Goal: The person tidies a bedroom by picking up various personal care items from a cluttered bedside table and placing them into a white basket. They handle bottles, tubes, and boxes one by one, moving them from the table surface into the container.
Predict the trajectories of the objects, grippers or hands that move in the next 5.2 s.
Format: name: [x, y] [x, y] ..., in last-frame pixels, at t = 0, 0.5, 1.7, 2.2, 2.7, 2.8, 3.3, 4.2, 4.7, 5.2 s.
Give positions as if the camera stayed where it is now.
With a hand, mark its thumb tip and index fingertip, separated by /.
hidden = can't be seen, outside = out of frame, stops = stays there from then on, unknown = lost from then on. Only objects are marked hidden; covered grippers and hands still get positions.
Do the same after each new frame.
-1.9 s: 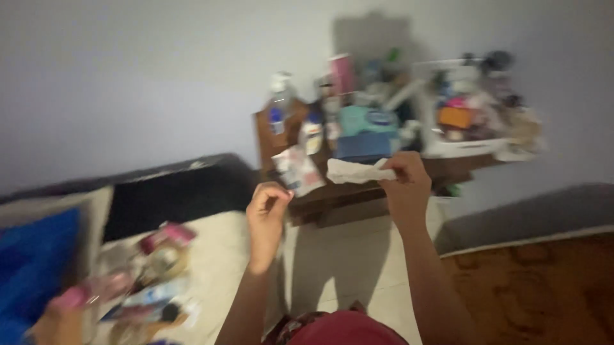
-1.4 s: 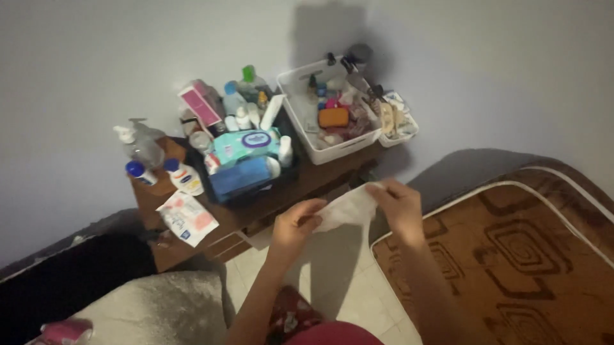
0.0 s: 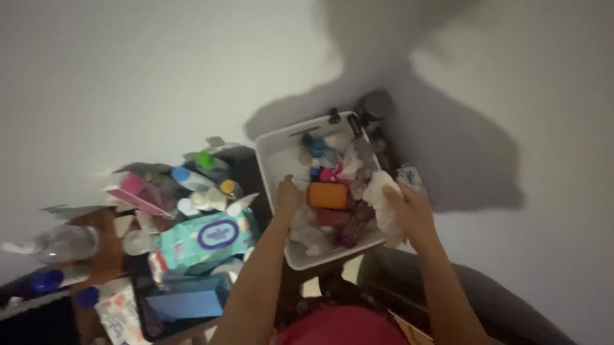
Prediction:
white wet wipe: [384, 203] [370, 184] [402, 207] [412, 208] hidden hidden hidden hidden hidden outside
bunch of white CeraVe sachets: [300, 184] hidden [387, 159] [398, 174] [367, 171] [360, 172] [343, 185] [255, 264] [263, 320] outside
left hand: [297, 187]/[293, 174] [296, 195]/[295, 185] [301, 192]/[300, 178] [300, 193]/[295, 188] [301, 187]/[295, 171] [309, 187]/[311, 176] [311, 208]/[312, 198] [252, 278]/[242, 253] outside/[232, 335] outside
right hand: [386, 190]/[382, 192] [368, 178]/[368, 171] [381, 161]/[382, 156] [394, 177]/[396, 173] [367, 175]/[369, 170] [364, 170]/[360, 168] [368, 153]/[354, 156] [304, 254]/[282, 242] [295, 276]/[287, 271] outside

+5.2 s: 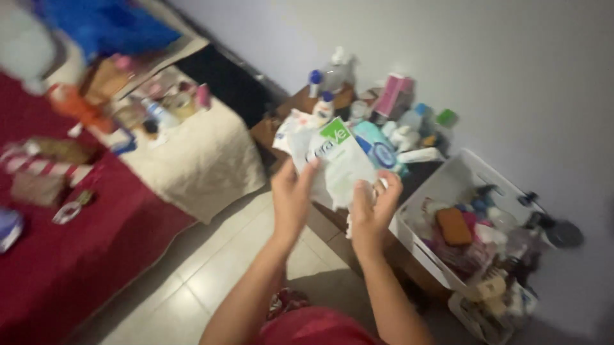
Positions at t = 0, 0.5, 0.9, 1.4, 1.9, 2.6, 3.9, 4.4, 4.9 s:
white wet wipe: [353, 218] [259, 237] [170, 232] outside [106, 187] [146, 117] [180, 106] [245, 161] [282, 243]
bunch of white CeraVe sachets: [331, 165] [228, 176] [112, 182] outside [77, 167] [128, 112] [119, 110] stops
small lime green card: hidden hidden hidden hidden hidden [120, 154] [112, 140] stops
left hand: [316, 164]/[316, 158] [202, 176]/[222, 173] [83, 197]/[102, 191] [7, 202]/[24, 200] [70, 183]/[77, 180] [98, 143]/[108, 144] [158, 127]/[162, 117] [220, 148]/[236, 143] [293, 225]/[301, 223]
right hand: [368, 186]/[385, 173] [256, 199]/[248, 201] [164, 191]/[167, 196] outside [87, 167]/[97, 155] [143, 113]/[142, 108] [191, 107]/[197, 108] [269, 188]/[270, 191] [273, 238]/[276, 243]

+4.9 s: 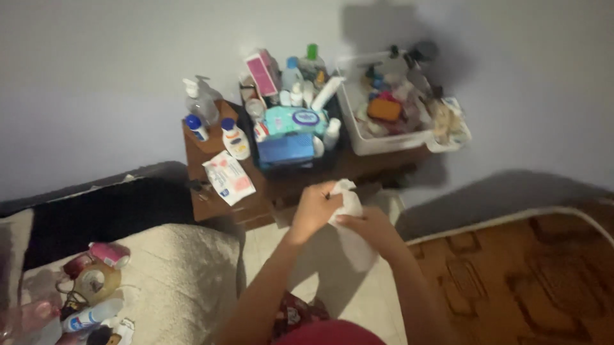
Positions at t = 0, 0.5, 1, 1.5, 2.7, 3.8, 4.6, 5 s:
white wet wipe: [349, 216] [296, 160] [272, 123] [289, 121] [420, 125] [327, 135] [248, 205] [258, 204]
orange rectangular case: [384, 109] [384, 109] [384, 109] [384, 109] [380, 118] [290, 108] [224, 175] [226, 174]
white lotion bottle with blue cap: [235, 140] [235, 140] [239, 128] hidden [229, 124] stops
left hand: [340, 195]/[342, 189] [246, 161]/[234, 155] [249, 137]/[241, 117] [249, 125]/[229, 96] [374, 119]/[364, 108] [287, 112]/[280, 113] [232, 193]/[219, 192] [239, 188]/[230, 186]
right hand: [341, 220]/[342, 223] [311, 139]/[302, 146] [283, 109]/[279, 116] [296, 112]/[294, 114] [417, 110]/[425, 109] [311, 112]/[308, 122] [238, 182]/[238, 189] [241, 184]/[246, 176]

